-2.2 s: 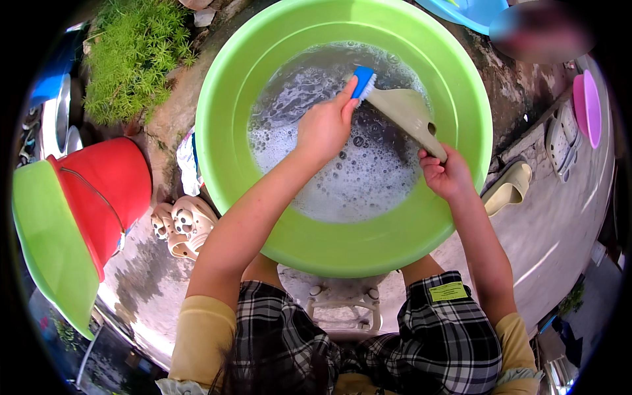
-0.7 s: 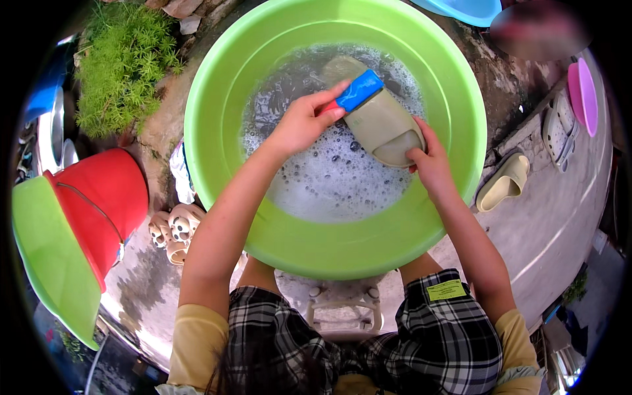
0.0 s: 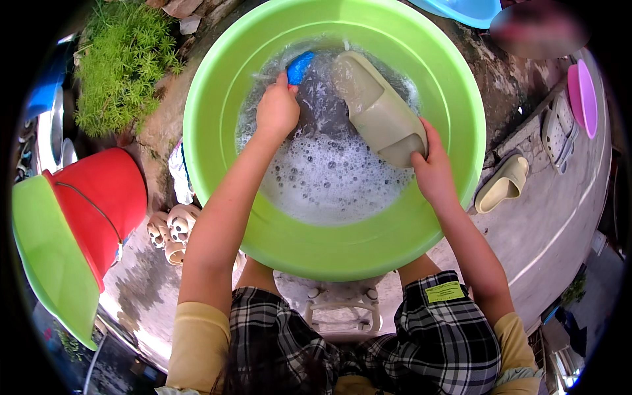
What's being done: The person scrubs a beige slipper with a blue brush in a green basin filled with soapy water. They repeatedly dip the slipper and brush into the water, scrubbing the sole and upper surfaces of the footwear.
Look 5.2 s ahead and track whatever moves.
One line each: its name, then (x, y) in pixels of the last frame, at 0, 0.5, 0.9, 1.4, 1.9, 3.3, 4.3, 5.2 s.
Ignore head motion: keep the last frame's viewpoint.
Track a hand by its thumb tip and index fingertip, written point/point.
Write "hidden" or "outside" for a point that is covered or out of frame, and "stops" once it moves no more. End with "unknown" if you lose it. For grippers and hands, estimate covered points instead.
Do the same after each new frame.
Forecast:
beige slide slipper: (380, 111) (379, 124) (386, 114) (386, 125) (400, 129) (364, 155) (383, 152) (379, 149)
blue scrub brush with red handle: (296, 71) (365, 100) (287, 89) (294, 70) (342, 106) (330, 89) (390, 126) (351, 104)
left hand: (295, 86)/(294, 68) (340, 109)/(343, 88) (295, 90)/(292, 80) (293, 88)/(291, 75) (340, 120)/(335, 103) (325, 112)/(326, 86) (364, 136)/(386, 108) (325, 106)/(356, 87)
right hand: (417, 151)/(419, 118) (415, 165)/(410, 131) (419, 157)/(418, 122) (433, 157)/(419, 124) (430, 119)/(434, 111) (373, 149)/(373, 128) (390, 143)/(390, 118) (388, 135)/(388, 111)

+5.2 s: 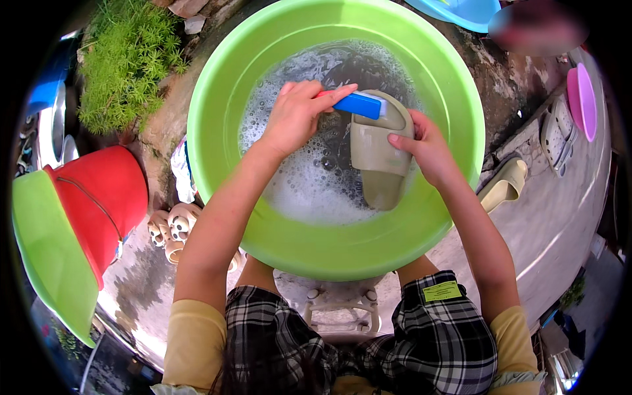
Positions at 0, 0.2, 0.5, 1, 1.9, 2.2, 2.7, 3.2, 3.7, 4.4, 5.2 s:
beige slide slipper: (380, 148) (375, 151) (385, 143) (383, 147) (387, 161) (381, 162) (392, 164) (393, 131) (386, 135) (395, 129) (369, 114)
blue scrub brush with red handle: (353, 104) (373, 117) (294, 75) (367, 85) (391, 122) (282, 80) (382, 119) (278, 84) (310, 99) (377, 111) (391, 117)
left hand: (327, 105)/(357, 87) (335, 114)/(364, 95) (284, 95)/(291, 72) (366, 117)/(369, 94) (374, 145)/(381, 112) (290, 105)/(291, 88) (360, 141)/(376, 111) (281, 105)/(275, 85) (307, 119)/(312, 93) (361, 136)/(371, 106) (397, 156)/(392, 112)
right hand: (388, 134)/(389, 111) (384, 136)/(384, 113) (393, 135)/(399, 114) (383, 134)/(395, 115) (389, 148)/(393, 122) (395, 169)/(396, 145) (406, 162)/(408, 142) (424, 134)/(430, 116) (420, 146)/(430, 141) (414, 146)/(417, 128) (402, 154)/(407, 132)

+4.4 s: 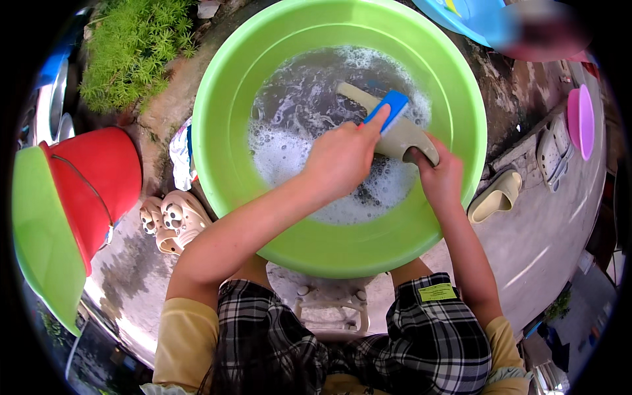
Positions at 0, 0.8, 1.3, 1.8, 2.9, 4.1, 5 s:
beige slide slipper: (398, 133) (374, 117) (378, 119) (380, 121) (396, 112) stops
blue scrub brush with red handle: (383, 115) (398, 121) (403, 135) (399, 153) (141, 165) (174, 178) (198, 216)
left hand: (366, 138)/(378, 109) (400, 160)/(399, 117) (399, 159)/(389, 117) (397, 175)/(390, 130) (133, 179)/(145, 167) (174, 186)/(166, 181) (191, 227)/(198, 224)
right hand: (415, 152)/(419, 134) (403, 158)/(410, 137) (400, 165)/(408, 140) (404, 159)/(410, 139) (429, 146)/(431, 139) (424, 146)/(426, 141) (422, 144)/(423, 140)

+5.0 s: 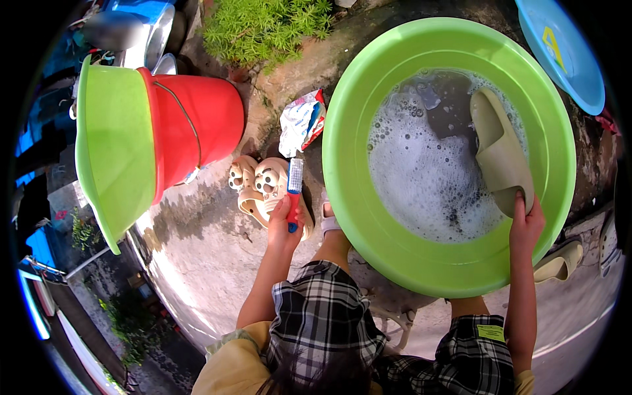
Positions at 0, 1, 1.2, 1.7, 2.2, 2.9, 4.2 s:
beige slide slipper: (503, 153) (512, 157) (508, 146) (505, 165) (492, 148) (480, 157) (486, 147)
blue scrub brush with red handle: (294, 188) (499, 148) (499, 170) (501, 155) (505, 172) (471, 109) (498, 167)
left hand: (284, 196)/(291, 195) (473, 178)/(503, 171) (471, 182)/(498, 173) (484, 171)/(502, 159) (484, 190)/(504, 176) (462, 123)/(473, 109) (474, 181)/(493, 163)
right hand: (520, 193)/(521, 189) (511, 193)/(520, 179) (507, 193)/(518, 178) (500, 195)/(514, 178) (495, 200)/(509, 178) (490, 202)/(503, 178) (496, 195)/(503, 185)

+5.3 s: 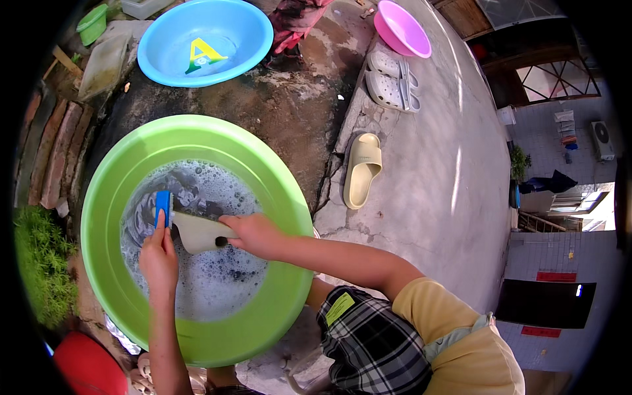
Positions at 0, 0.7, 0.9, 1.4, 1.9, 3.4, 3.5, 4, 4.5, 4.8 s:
beige slide slipper: (199, 231) (193, 216) (196, 219) (214, 212) (215, 209) (215, 191) (220, 189) (223, 191) (225, 202) (216, 196)
blue scrub brush with red handle: (163, 213) (206, 219) (213, 225) (190, 203) (185, 214) (218, 224) (181, 214) (182, 212) (187, 226) (226, 229)
left hand: (186, 241)/(182, 219) (207, 244)/(206, 221) (207, 248)/(205, 225) (196, 230)/(195, 208) (195, 239)/(188, 214) (224, 251)/(218, 228) (189, 235)/(180, 214) (192, 232)/(181, 209) (200, 246)/(186, 227) (233, 257)/(218, 229)
right hand: (227, 244)/(223, 224) (230, 234)/(229, 220) (233, 235)/(230, 218) (239, 221)/(239, 212) (242, 216)/(244, 214) (259, 192)/(248, 200) (257, 192)/(247, 200) (258, 193)/(251, 202) (258, 198)/(251, 203) (257, 193)/(249, 199)

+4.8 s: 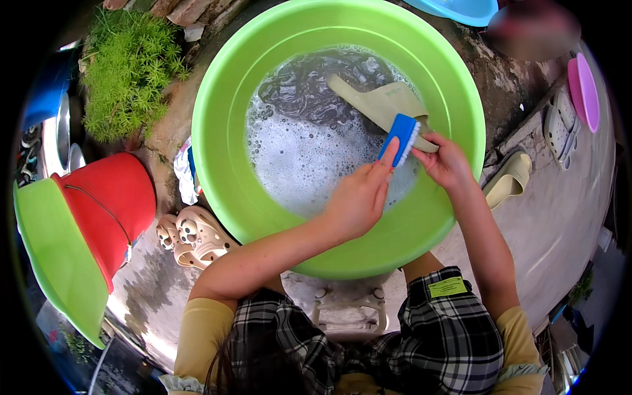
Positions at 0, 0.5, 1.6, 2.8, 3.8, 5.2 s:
beige slide slipper: (385, 106) (390, 110) (378, 115) (363, 116) (372, 122) (370, 112)
blue scrub brush with red handle: (397, 142) (360, 102) (357, 97) (369, 118) (347, 110) (380, 120)
left hand: (383, 172)/(389, 136) (351, 133)/(361, 101) (348, 128)/(358, 97) (359, 144)/(364, 117) (342, 137)/(353, 112) (365, 144)/(376, 117)
right hand: (427, 131)/(412, 130) (419, 127)/(412, 123) (399, 147)/(409, 121) (396, 161)/(399, 133) (400, 156)/(405, 131) (401, 143)/(405, 135)

